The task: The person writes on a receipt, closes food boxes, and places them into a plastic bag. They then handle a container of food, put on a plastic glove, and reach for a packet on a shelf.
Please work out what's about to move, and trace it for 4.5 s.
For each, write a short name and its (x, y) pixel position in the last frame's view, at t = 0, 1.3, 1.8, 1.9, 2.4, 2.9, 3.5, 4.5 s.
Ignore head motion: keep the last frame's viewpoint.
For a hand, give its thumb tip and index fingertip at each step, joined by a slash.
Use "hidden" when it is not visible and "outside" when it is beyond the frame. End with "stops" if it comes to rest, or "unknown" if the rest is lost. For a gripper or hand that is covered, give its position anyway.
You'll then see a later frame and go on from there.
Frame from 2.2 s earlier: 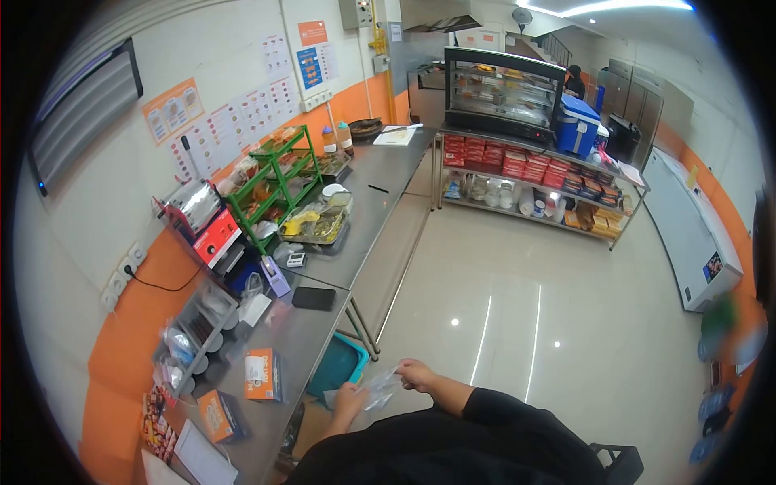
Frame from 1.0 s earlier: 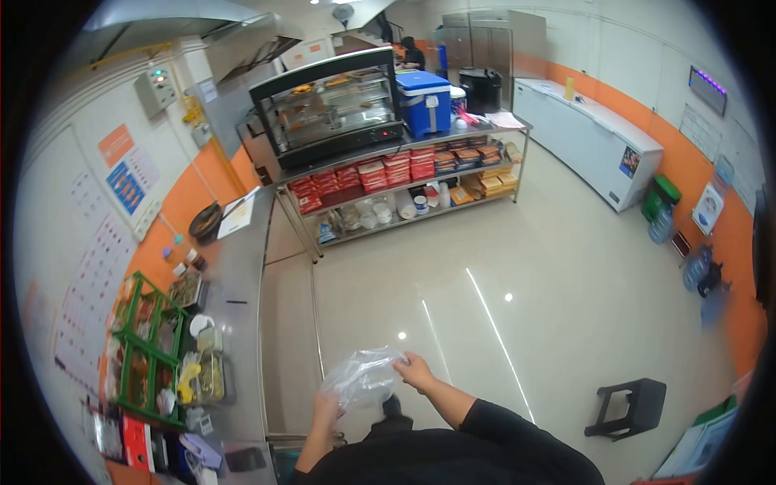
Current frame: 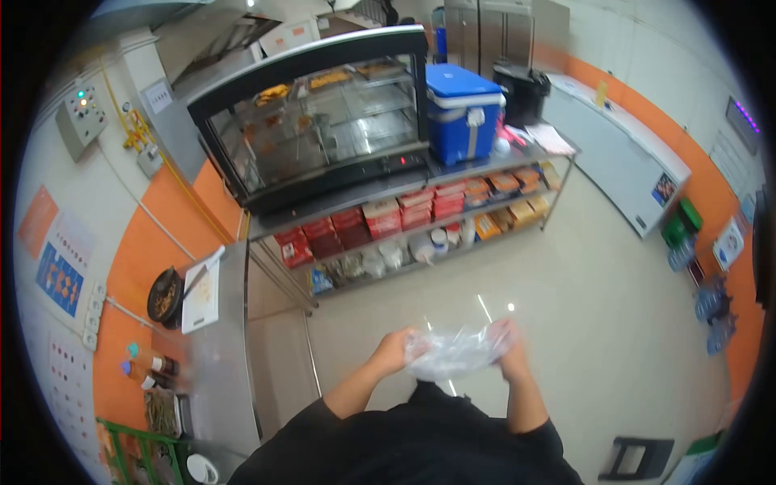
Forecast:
clear plastic carrier bag: (453, 352) (391, 242) (413, 266) (424, 274) (512, 354) outside outside hidden
left hand: (421, 343)/(419, 334) (243, 155)/(215, 158) (231, 161)/(211, 174) (240, 150)/(214, 161) (510, 350)/(537, 331) (538, 484)/outside unknown
right hand: (491, 325)/(491, 324) (419, 222)/(417, 229) (448, 259)/(444, 270) (459, 271)/(454, 283) (527, 364)/(528, 373) outside outside unknown

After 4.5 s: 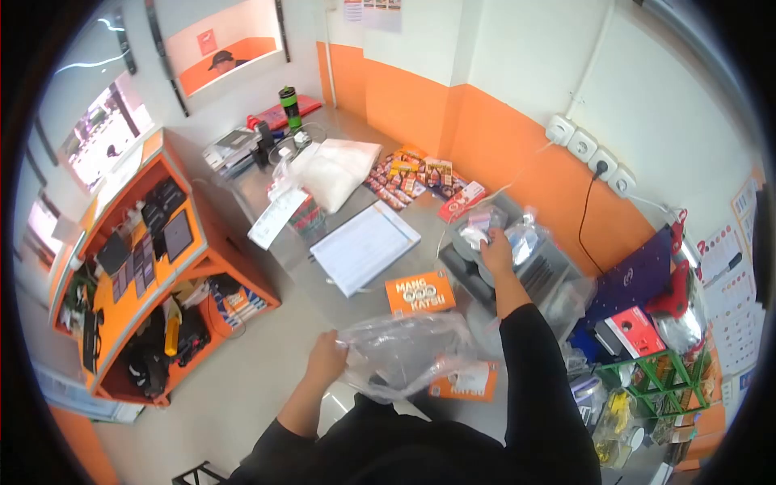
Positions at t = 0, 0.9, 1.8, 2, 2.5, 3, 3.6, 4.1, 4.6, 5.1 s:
clear plastic carrier bag: (404, 354) (424, 343) (421, 343) (423, 343) (420, 342) (411, 344) (406, 343) (404, 354) (400, 346) (402, 321)
orange Mang Katsu food box: (420, 295) (420, 295) (420, 295) (420, 295) (420, 295) (420, 295) (416, 295) (404, 286) (401, 324) (396, 319)
left hand: (344, 344)/(336, 334) (375, 325)/(371, 313) (371, 327)/(365, 317) (370, 328)/(365, 318) (370, 325)/(365, 315) (367, 322)/(362, 313) (361, 324)/(357, 313) (366, 317)/(362, 308) (365, 328)/(368, 303) (364, 334)/(361, 292)
right hand: (480, 235)/(491, 224) (486, 228)/(491, 227) (481, 230)/(484, 229) (485, 227)/(488, 225) (450, 230)/(450, 222) (414, 359)/(406, 358) (429, 307)/(415, 269) (430, 311)/(420, 252) (419, 342)/(410, 300) (412, 338)/(406, 293)

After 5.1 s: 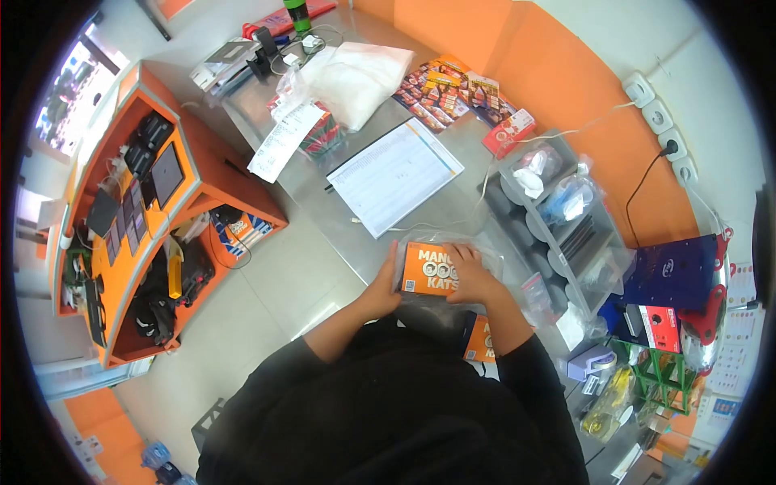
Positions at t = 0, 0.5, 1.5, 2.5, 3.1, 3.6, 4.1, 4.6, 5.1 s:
clear plastic carrier bag: (443, 276) (446, 280) (494, 276) (470, 268) (477, 268) (476, 262) (450, 278) (504, 283) (515, 288)
orange Mang Katsu food box: (433, 270) (441, 274) (484, 301) (446, 276) (448, 281) (452, 274) (447, 280) (493, 307) (493, 307)
orange food box with receipt attached: (480, 338) (480, 338) (480, 338) (480, 338) (480, 338) (480, 338) (480, 338) (480, 338) (496, 346)
left hand: (397, 289)/(396, 239) (394, 300)/(383, 300) (461, 214)/(469, 223) (400, 258)/(399, 279) (400, 262)/(431, 274) (421, 250)/(437, 247) (420, 241)/(418, 226) (455, 284)/(459, 272) (443, 283)/(456, 260)
right hand: (451, 295)/(448, 241) (498, 284)/(510, 281) (563, 254)/(567, 243) (440, 281)/(447, 246) (452, 304)/(437, 248) (454, 303)/(447, 243) (437, 291)/(440, 250) (514, 296)/(527, 260) (492, 360)/(505, 322)

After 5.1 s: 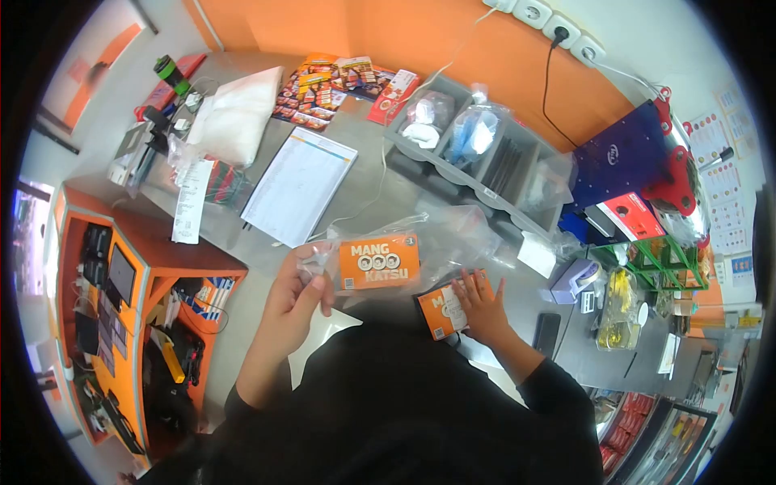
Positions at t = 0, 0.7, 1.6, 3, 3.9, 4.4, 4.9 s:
clear plastic carrier bag: (406, 249) (315, 295) (381, 253) (392, 271) (379, 267) (386, 261) (381, 266)
orange food box with receipt attached: (449, 308) (350, 326) (362, 263) (370, 263) (370, 263) (382, 260) (395, 266)
left hand: (321, 274)/(330, 247) (305, 267)/(325, 254) (340, 280)/(328, 284) (338, 296)/(346, 298) (316, 318)/(281, 230) (388, 279)/(380, 249) (391, 291)/(393, 253)
right hand: (461, 320)/(454, 279) (444, 327)/(396, 210) (396, 288)/(371, 224) (452, 303)/(443, 283) (457, 316)/(461, 192) (377, 296)/(372, 267) (374, 266)/(362, 259)

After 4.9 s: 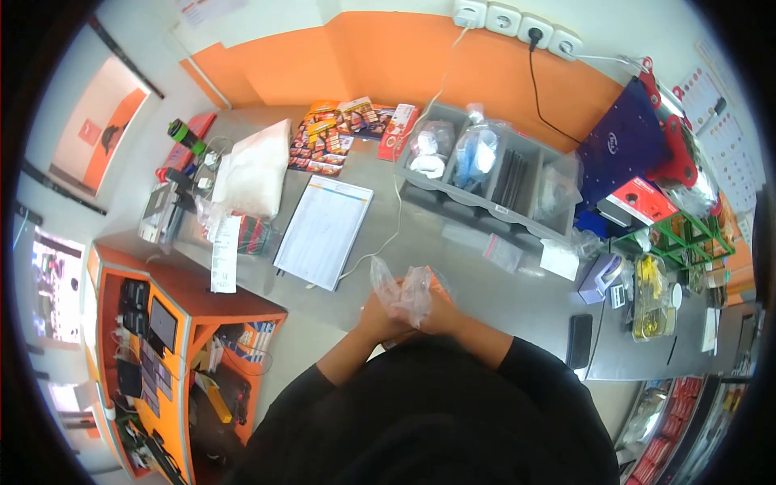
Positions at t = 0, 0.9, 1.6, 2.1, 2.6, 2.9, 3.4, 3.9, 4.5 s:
clear plastic carrier bag: (406, 295) (422, 297) (657, 282) (679, 329) (507, 347) (479, 331) (481, 330) (484, 323) (485, 338)
orange Mang Katsu food box: hidden hidden (680, 347) (682, 392) (532, 381) hidden hidden hidden hidden
orange food box with receipt attached: (418, 293) (438, 300) (651, 298) (670, 341) (501, 356) (482, 337) (472, 331) (469, 329) (476, 338)
left hand: (420, 317)/(416, 281) (414, 286)/(412, 272) (714, 224)/(674, 203) (705, 324)/(709, 317) (512, 350)/(515, 336) (468, 336)/(463, 328) (472, 329)/(470, 322) (474, 329)/(474, 318) (471, 345)/(472, 328)
right hand: (397, 296)/(386, 291) (422, 330)/(419, 306) (627, 302)/(668, 304) (650, 353)/(645, 313) (534, 320)/(522, 322) (557, 223)/(555, 223) (531, 205)/(532, 200) (553, 201)/(554, 196) (518, 275)/(516, 271)

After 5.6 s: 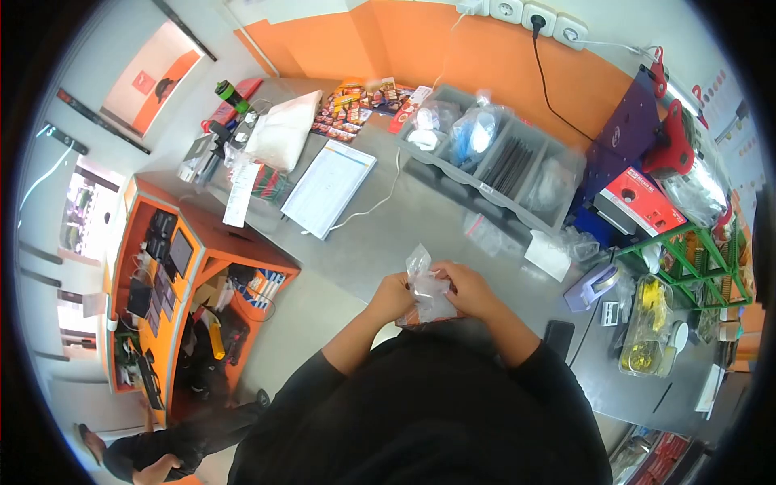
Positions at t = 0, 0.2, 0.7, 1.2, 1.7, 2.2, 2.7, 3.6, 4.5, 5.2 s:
clear plastic carrier bag: (428, 291) (426, 283) (421, 290) (419, 290) (419, 290) (417, 293) (427, 291) (415, 234) (414, 243) (414, 243)
orange Mang Katsu food box: hidden hidden hidden hidden hidden hidden hidden (431, 246) (446, 258) (446, 258)
orange food box with receipt attached: (428, 303) (435, 293) (431, 288) (428, 287) (428, 286) (425, 289) (433, 290) (415, 230) (416, 241) (416, 241)
clear plastic glove: (623, 289) (623, 289) (623, 289) (623, 289) (623, 289) (623, 289) (623, 289) (623, 289) (632, 284) (590, 374)
left hand: (419, 293)/(422, 286) (421, 292)/(425, 281) (428, 294)/(424, 282) (427, 294)/(420, 283) (426, 295)/(420, 283) (429, 294)/(423, 287) (424, 287)/(422, 283) (407, 208)/(376, 184) (485, 342)/(490, 310) (568, 361)/(573, 361)
right hand: (441, 286)/(435, 274) (440, 304)/(434, 295) (443, 288)/(442, 283) (443, 289)/(441, 286) (441, 289)/(439, 285) (444, 284)/(443, 283) (444, 315)/(440, 312) (570, 370)/(569, 367) (631, 292)/(628, 293) (595, 394)/(592, 372)

